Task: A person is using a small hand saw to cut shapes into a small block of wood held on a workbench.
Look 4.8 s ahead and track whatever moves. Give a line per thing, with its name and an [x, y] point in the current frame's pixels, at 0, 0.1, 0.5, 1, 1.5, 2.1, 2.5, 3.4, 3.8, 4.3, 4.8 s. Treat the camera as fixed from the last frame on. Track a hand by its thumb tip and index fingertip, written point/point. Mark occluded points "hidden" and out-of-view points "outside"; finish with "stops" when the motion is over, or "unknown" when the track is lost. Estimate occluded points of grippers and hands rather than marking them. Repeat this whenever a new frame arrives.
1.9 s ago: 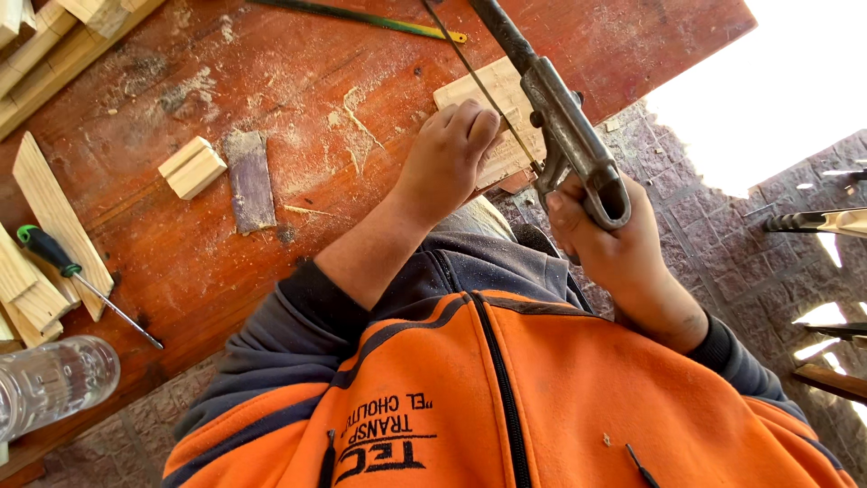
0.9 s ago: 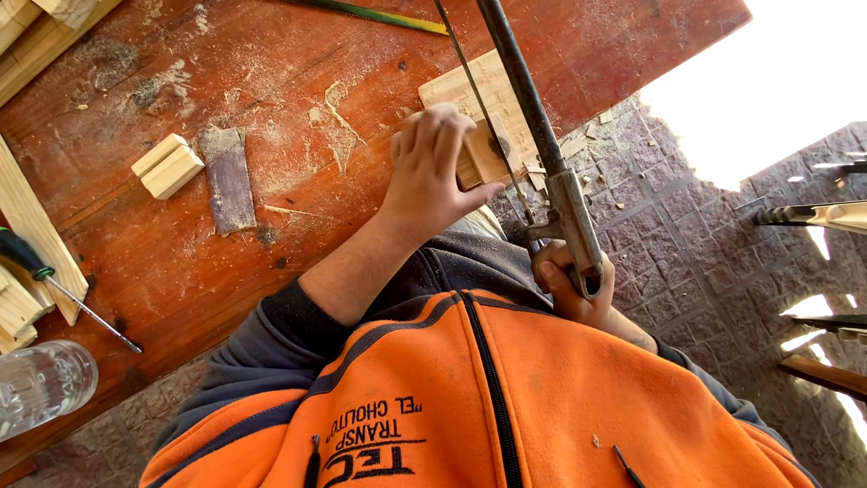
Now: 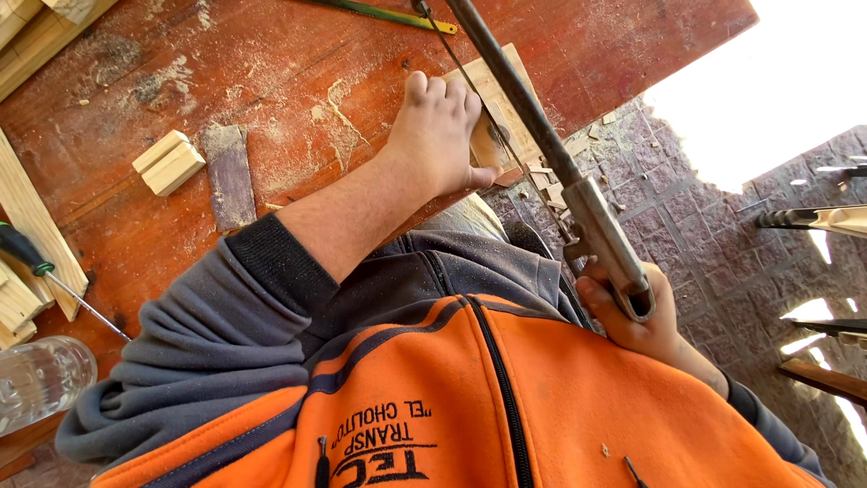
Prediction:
metal hacksaw: [553, 156] [548, 148] [555, 147] [555, 138] [574, 124] [654, 99] [607, 112] [580, 141] [550, 148] stops
small wood block with dark knot: [490, 140] [489, 141] [490, 137] [491, 134] [490, 131] [477, 108] [506, 103] [493, 133] [486, 136] [492, 140] [494, 138]
left hand: [503, 177]/[460, 104] [501, 178]/[460, 107] [502, 178]/[455, 103] [504, 170]/[456, 98] [493, 168]/[464, 88] [449, 102]/[472, 88] [503, 132]/[505, 82] [510, 173]/[486, 112] [503, 177]/[456, 104] [505, 178]/[476, 114] [514, 177]/[474, 113]
right hand: [581, 281]/[589, 300] [572, 263]/[581, 282] [575, 256]/[581, 284] [572, 241]/[580, 267] [583, 250]/[588, 265] [625, 248]/[637, 257] [587, 246]/[591, 254] [571, 271]/[579, 277] [557, 271]/[566, 279] [550, 264]/[562, 271] [551, 263]/[560, 272]

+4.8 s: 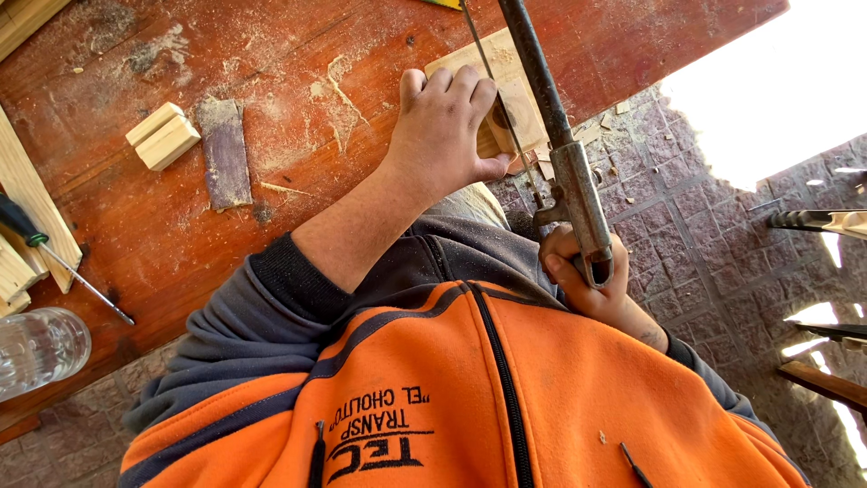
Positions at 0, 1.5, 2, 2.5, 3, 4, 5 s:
metal hacksaw: [555, 133] [566, 147] [554, 106] [553, 75] [554, 104] [567, 149] [550, 122]
left hand: [519, 165]/[481, 96] [515, 157]/[489, 86] [515, 158]/[489, 90] [512, 154]/[490, 85] [511, 153]/[485, 91] stops
right hand: [552, 257]/[561, 267] [559, 265]/[569, 277] [544, 223]/[554, 247] [540, 202]/[546, 217] [543, 219]/[545, 230] [546, 205]/[541, 226] [544, 221]/[542, 243]

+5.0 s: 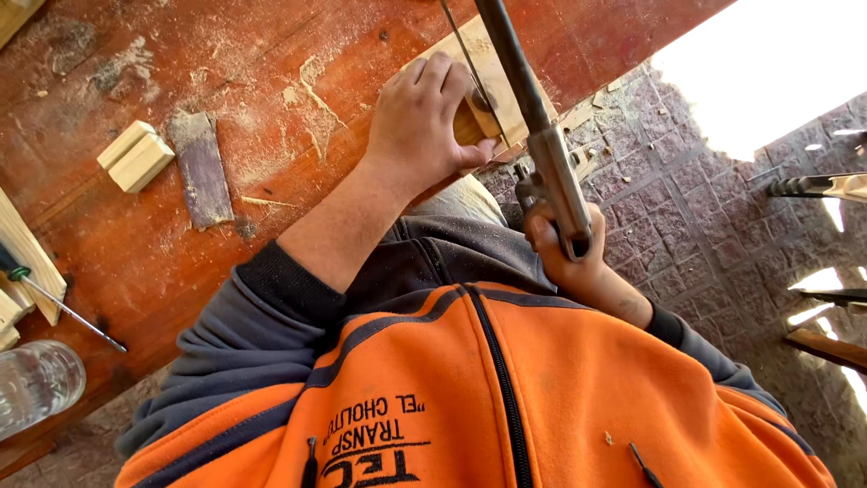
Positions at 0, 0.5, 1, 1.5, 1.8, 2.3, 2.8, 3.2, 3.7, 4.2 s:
metal hacksaw: [534, 115] [560, 111] [544, 106] [508, 88] [497, 97] [494, 106] [497, 118] [503, 115] [501, 96] [498, 87]
small wood block with dark knot: [482, 108] [488, 112] [476, 96] [449, 84] [451, 93] [467, 107] [475, 117] stops
flat square wooden board: [485, 88] [498, 100] [486, 94] [463, 87] [470, 92] stops
left hand: [491, 148]/[462, 84] [487, 159]/[450, 88] [483, 143]/[448, 69] [456, 129]/[417, 52] [462, 131]/[447, 51] [446, 136]/[461, 87] [449, 144]/[487, 92] [454, 139]/[495, 91] [463, 146]/[496, 83] [448, 142]/[495, 93]
right hand: [536, 218]/[535, 240] [554, 234]/[551, 252] [527, 217]/[524, 235] [491, 213]/[496, 224] [506, 222]/[508, 232] [514, 223]/[521, 238] [530, 235]/[541, 242] [537, 225]/[542, 243] [538, 207]/[544, 237] [537, 201]/[543, 226]

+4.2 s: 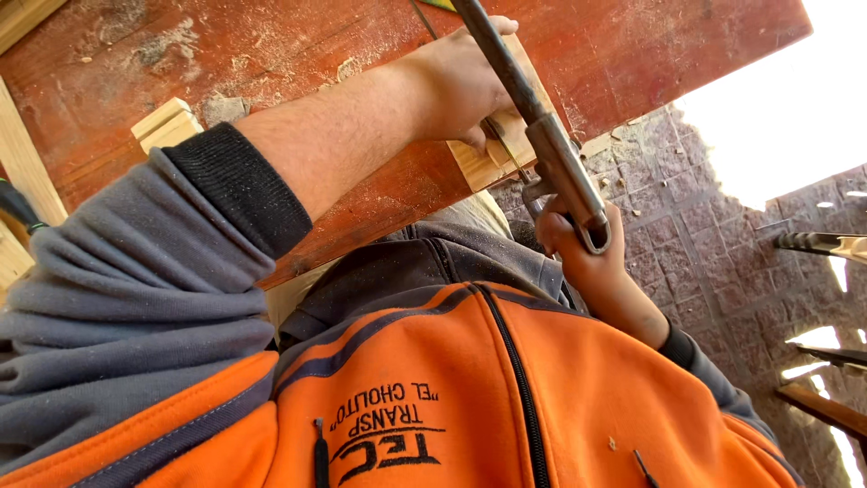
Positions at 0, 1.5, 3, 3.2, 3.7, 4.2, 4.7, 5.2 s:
metal hacksaw: [528, 108] [521, 119] [545, 132] [543, 131] [548, 125] [501, 83] [467, 85] [486, 113]
small wood block with dark knot: [501, 136] [498, 138] [482, 118] [482, 118] [485, 118] [484, 114] [484, 129] [496, 135]
left hand: [471, 154]/[523, 113] [474, 161]/[518, 110] [463, 140]/[482, 86] [462, 140]/[482, 88] [468, 141]/[492, 91] [467, 136]/[481, 88] [464, 141]/[498, 104] [468, 149]/[504, 113]
right hand: [551, 223]/[554, 248] [545, 227]/[542, 246] [643, 276]/[648, 283] [646, 279]/[650, 285] [635, 265]/[634, 279] [574, 203]/[589, 223] [554, 190]/[576, 209] [575, 216]/[584, 229]

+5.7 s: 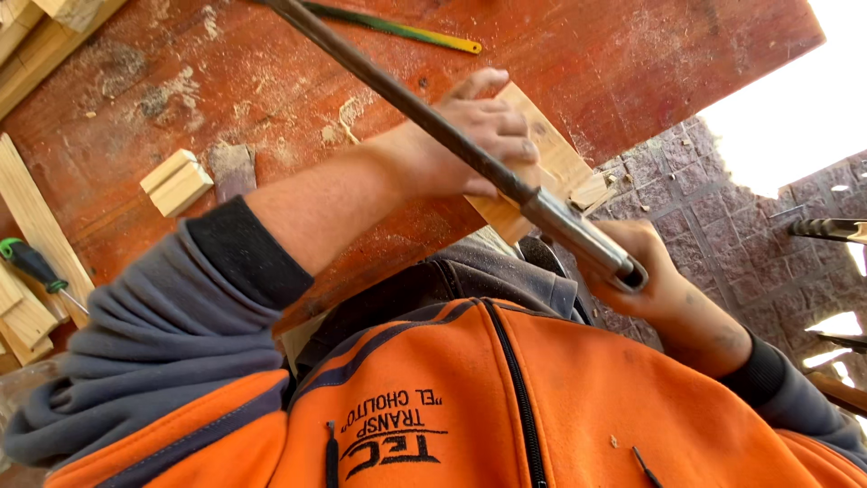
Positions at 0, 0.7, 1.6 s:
metal hacksaw: [481, 163] [362, 115] [393, 81]
small wood block with dark knot: [518, 176] [429, 173] [449, 153]
flat square wooden board: [523, 161] [469, 146] [469, 146]
left hand: [500, 195]/[527, 161] [404, 178]/[418, 136] [426, 172]/[474, 113]
right hand: [580, 268]/[581, 267] [481, 230]/[492, 228] [505, 203]/[526, 210]

